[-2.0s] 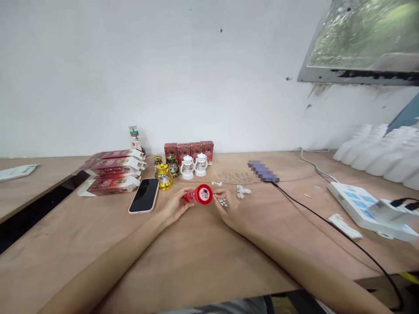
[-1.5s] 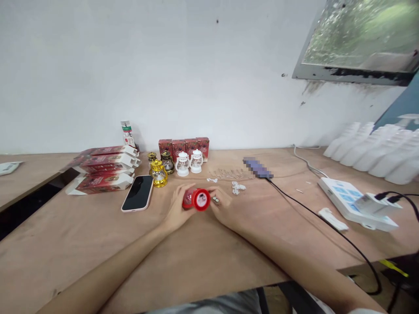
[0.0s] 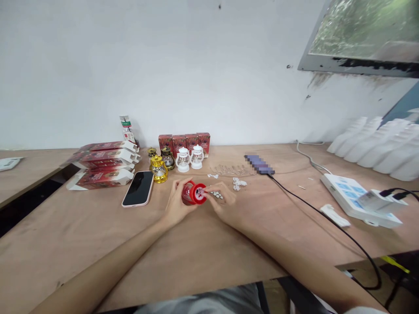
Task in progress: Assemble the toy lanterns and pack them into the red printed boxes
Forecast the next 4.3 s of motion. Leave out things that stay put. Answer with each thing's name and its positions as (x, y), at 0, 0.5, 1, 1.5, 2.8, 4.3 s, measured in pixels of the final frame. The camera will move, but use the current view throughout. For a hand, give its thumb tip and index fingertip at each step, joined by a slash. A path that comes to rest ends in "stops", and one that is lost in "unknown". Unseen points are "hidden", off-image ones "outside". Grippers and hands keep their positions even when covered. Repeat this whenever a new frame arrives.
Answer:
left hand: (197, 203)/(193, 180) (196, 197)/(185, 177) (197, 202)/(191, 180) (196, 206)/(196, 182) (196, 200)/(190, 179) (198, 197)/(187, 180)
right hand: (207, 193)/(205, 193) (212, 191)/(209, 191) (213, 188)/(212, 185) (205, 197)/(203, 194) (211, 192)/(206, 189) (226, 176)/(220, 169)

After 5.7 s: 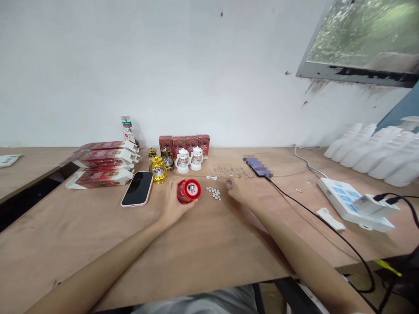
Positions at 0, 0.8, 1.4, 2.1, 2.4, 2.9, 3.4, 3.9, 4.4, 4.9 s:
red toy lantern: (189, 191) (190, 192) (193, 201) (193, 201) (193, 201) (192, 198) stops
white battery cover: hidden (209, 184) (197, 202) (197, 201) (197, 201) (196, 198) (198, 198) hidden hidden hidden
left hand: (195, 199)/(186, 182) (196, 201)/(187, 183) (198, 208)/(190, 192) (198, 208)/(190, 192) (197, 207)/(191, 192) (197, 207)/(190, 190) (197, 207)/(192, 187) (195, 206)/(192, 184) stops
right hand: (234, 189)/(227, 183) (212, 189)/(207, 187) (201, 205)/(199, 208) (202, 205)/(196, 209) (202, 205)/(198, 209) (196, 213)/(197, 204) (199, 207)/(198, 203) (200, 205)/(200, 198) stops

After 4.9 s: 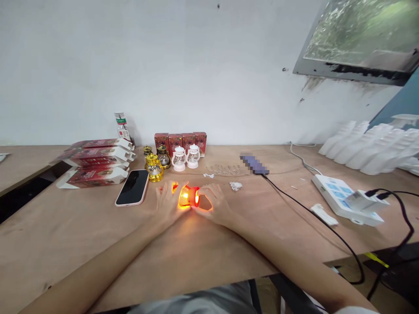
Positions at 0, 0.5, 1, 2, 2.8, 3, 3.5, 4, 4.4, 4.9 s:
right hand: (194, 203)/(196, 198) (216, 176)/(216, 174) (248, 173)/(247, 175) (227, 171)/(226, 176) (212, 177)/(214, 179) (213, 176)/(214, 180) (208, 181)/(208, 186) (203, 189)/(192, 190) (202, 194)/(196, 196) (201, 197)/(195, 198)

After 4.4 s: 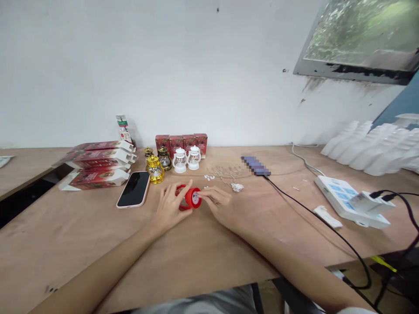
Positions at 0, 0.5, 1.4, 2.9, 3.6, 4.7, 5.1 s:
red toy lantern: (190, 198) (191, 198) (189, 200) (191, 200) (179, 188) stops
white battery cover: (196, 198) (196, 199) (195, 200) (196, 202) (179, 185) hidden hidden
thin wire lantern handle: hidden hidden hidden hidden (220, 177) (197, 200) (197, 201)
left hand: (188, 207)/(192, 181) (188, 207)/(192, 182) (187, 207)/(190, 190) (190, 203)/(191, 188) (186, 195)/(180, 180) (173, 198)/(179, 186) (175, 198)/(179, 187)
right hand: (203, 195)/(197, 197) (202, 199)/(196, 200) (198, 199)/(197, 201) (218, 179)/(228, 171) (215, 179)/(224, 167) (193, 207)/(192, 191) (192, 207)/(192, 191)

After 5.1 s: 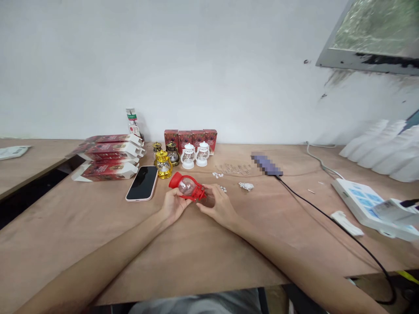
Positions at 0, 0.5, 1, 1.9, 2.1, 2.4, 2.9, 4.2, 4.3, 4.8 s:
red toy lantern: (187, 187) (186, 186) (186, 185) (201, 191) (196, 185) (196, 184) (207, 173) stops
red printed box: (107, 170) (107, 170) (107, 170) (107, 170) (107, 170) (107, 170) (102, 169) (168, 189) (174, 193) (185, 205)
thin wire lantern handle: (206, 198) (205, 198) (207, 193) (197, 192) (192, 190) (192, 186) (200, 178) hidden hidden hidden
left hand: (183, 194)/(187, 182) (185, 184)/(185, 181) (179, 178)/(181, 176) (199, 203)/(195, 194) (195, 197)/(192, 190) (195, 200)/(189, 176) (119, 180)/(122, 164) (178, 198)/(189, 203) (182, 201)/(192, 209) (200, 217)/(203, 209)
right hand: (199, 204)/(200, 188) (199, 203)/(200, 186) (198, 201)/(202, 187) (209, 209)/(191, 207) (205, 213)/(189, 206) (200, 217)/(191, 215) (191, 216)/(191, 195) (207, 197)/(205, 187) (203, 198)/(205, 188) (213, 201)/(209, 199)

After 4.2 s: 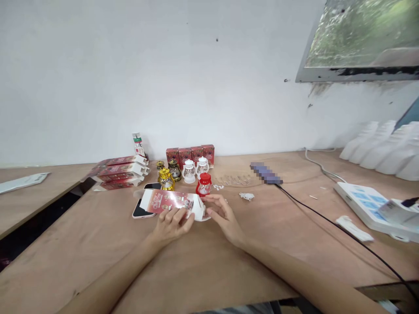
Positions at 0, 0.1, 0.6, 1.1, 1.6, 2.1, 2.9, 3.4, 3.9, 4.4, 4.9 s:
red toy lantern: (204, 184) (204, 184) (204, 184) (204, 184) (204, 184) (204, 184) (204, 184) (204, 184) (204, 184) (204, 184) (210, 178)
red printed box: (172, 203) (176, 206) (186, 216) (178, 219) (176, 217) (176, 218) (180, 220) (183, 207) (191, 215) (193, 210) (184, 204)
left hand: (182, 212)/(192, 216) (185, 215)/(195, 221) (202, 229)/(204, 220) (198, 231)/(203, 217) (198, 226)/(194, 212) (193, 225)/(196, 214) (200, 237)/(201, 224) (182, 220)/(169, 192) (194, 222)/(176, 203) (197, 223)/(177, 202) (190, 214)/(170, 195)
right hand: (207, 209)/(206, 200) (204, 211)/(206, 201) (214, 213)/(210, 211) (211, 213)/(205, 218) (205, 215)/(205, 210) (208, 213)/(203, 213) (201, 233)/(200, 209) (197, 237)/(191, 229) (203, 227)/(200, 203) (217, 188)/(219, 172) (211, 177)/(212, 165)

